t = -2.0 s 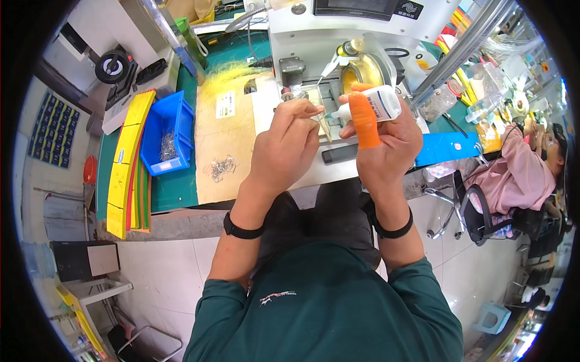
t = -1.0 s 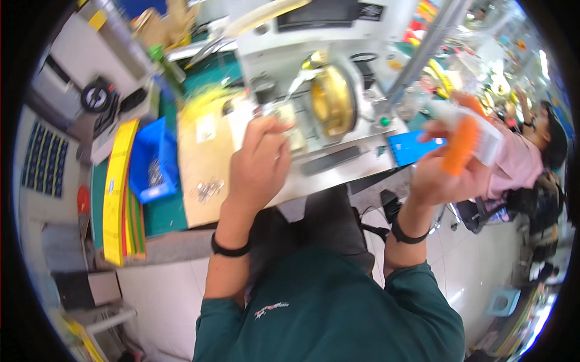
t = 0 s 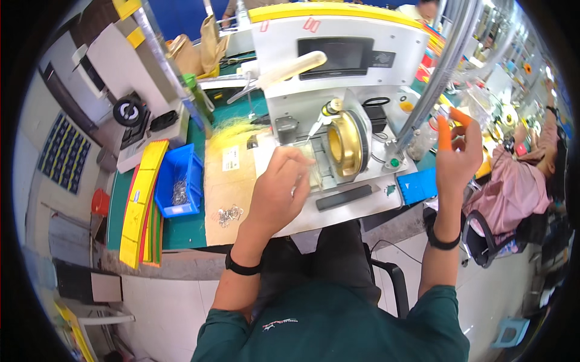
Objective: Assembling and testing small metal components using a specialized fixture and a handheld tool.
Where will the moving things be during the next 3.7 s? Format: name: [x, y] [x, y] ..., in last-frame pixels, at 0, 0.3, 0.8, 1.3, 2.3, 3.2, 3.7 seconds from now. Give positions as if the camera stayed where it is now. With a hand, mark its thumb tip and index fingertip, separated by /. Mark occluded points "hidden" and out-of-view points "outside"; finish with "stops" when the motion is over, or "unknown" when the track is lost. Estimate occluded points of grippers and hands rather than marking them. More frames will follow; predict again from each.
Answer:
white glue bottle: [461, 109] [453, 110] [438, 114] stops
black utility knife: [345, 196] [345, 196] [345, 196] [345, 196] [440, 171] [345, 146] [345, 148]
white gooseneck lamp: [292, 70] [292, 70] [293, 89] [294, 84] stops
right hand: [437, 120]/[450, 111] [310, 79]/[294, 42] [311, 91]/[296, 82] [390, 194]/[396, 184] [447, 169]/[450, 154] [331, 154]/[348, 136] [330, 157]/[350, 142]

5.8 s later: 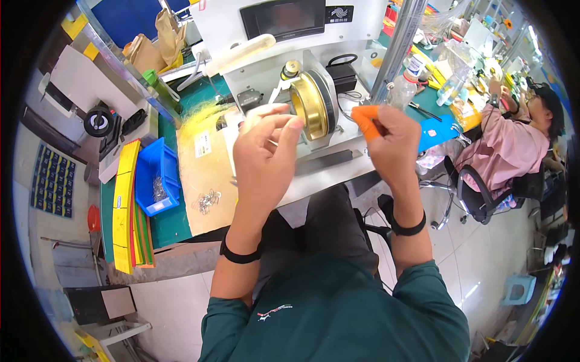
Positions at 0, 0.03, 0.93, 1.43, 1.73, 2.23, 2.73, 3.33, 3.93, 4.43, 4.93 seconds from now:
small fishing hook with line: [304, 119] [308, 120] [316, 135] [314, 136] [313, 136] [314, 138] [311, 138] [310, 135] [312, 138] [311, 135] [307, 140]
left hand: [300, 127]/[296, 120] [302, 125]/[300, 121] [309, 139]/[305, 136] [307, 140]/[306, 145] [306, 141]/[303, 145] [304, 141]/[301, 140] [307, 140]/[304, 145] [302, 141]/[298, 137] [304, 142]/[296, 144] [303, 142]/[298, 135] [301, 141]/[298, 139]
right hand: [356, 119]/[362, 116] [353, 122]/[359, 118] [327, 138]/[335, 139] [329, 141]/[333, 131] [325, 141]/[328, 115] [320, 137]/[331, 128] [322, 143]/[333, 136] [320, 147]/[328, 136] [322, 147]/[327, 133] [321, 145]/[324, 133] [326, 139]/[328, 127]

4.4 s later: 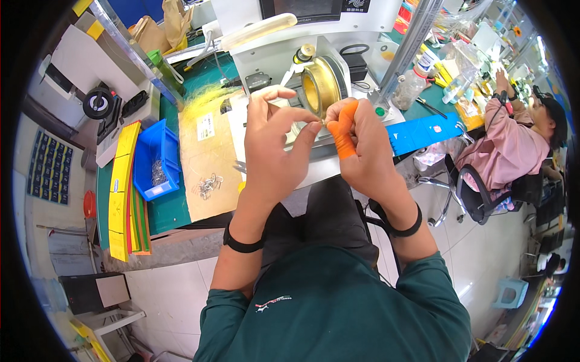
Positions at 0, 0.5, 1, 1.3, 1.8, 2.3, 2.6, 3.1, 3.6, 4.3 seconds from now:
small fishing hook with line: [323, 121] [318, 126] [318, 125] [328, 119] [283, 133] [303, 121] [350, 116] [363, 125] hidden hidden
left hand: [314, 128]/[309, 121] [312, 127]/[309, 125] [313, 130]/[308, 127] [321, 122]/[319, 120] [280, 135]/[276, 136] [297, 121]/[293, 119] [346, 117]/[347, 112] [349, 133]/[348, 111] [336, 131]/[338, 143] [278, 141]/[283, 149]
right hand: [332, 132]/[336, 120] [337, 127]/[340, 115] [353, 139]/[362, 108] [374, 126]/[382, 107] [389, 103]/[409, 84] [465, 132]/[474, 109] [397, 137]/[404, 117] [372, 137]/[380, 134] unknown

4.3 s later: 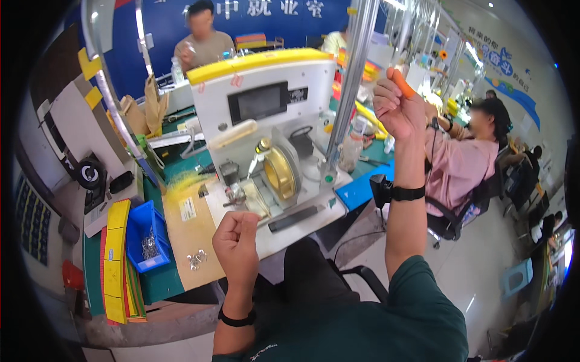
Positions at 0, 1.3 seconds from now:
left hand: [252, 215]/[257, 220] [324, 220]/[326, 226]
right hand: [394, 72]/[390, 69] [362, 167]/[347, 167]

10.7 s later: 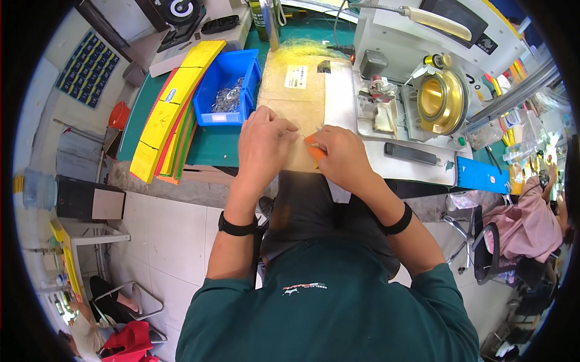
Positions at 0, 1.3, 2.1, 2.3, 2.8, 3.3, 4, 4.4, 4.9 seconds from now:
small metal fishing hook: hidden hidden [335, 108] [345, 102] [369, 109] [416, 106] [387, 89] stops
left hand: [293, 136]/[292, 128] [294, 120]/[291, 117] [334, 108]/[331, 108] [345, 102]/[340, 104] [359, 104]/[355, 108] [397, 95]/[391, 84] [372, 65]/[367, 61] [384, 85]/[380, 81] [380, 81]/[374, 77]
right hand: [315, 147]/[314, 145] [317, 136]/[319, 133] [337, 117]/[344, 103] [358, 125]/[369, 113] [377, 112]/[377, 112] [433, 113]/[432, 111] [392, 93]/[392, 95] [389, 95]/[385, 98] [389, 93]/[387, 92]

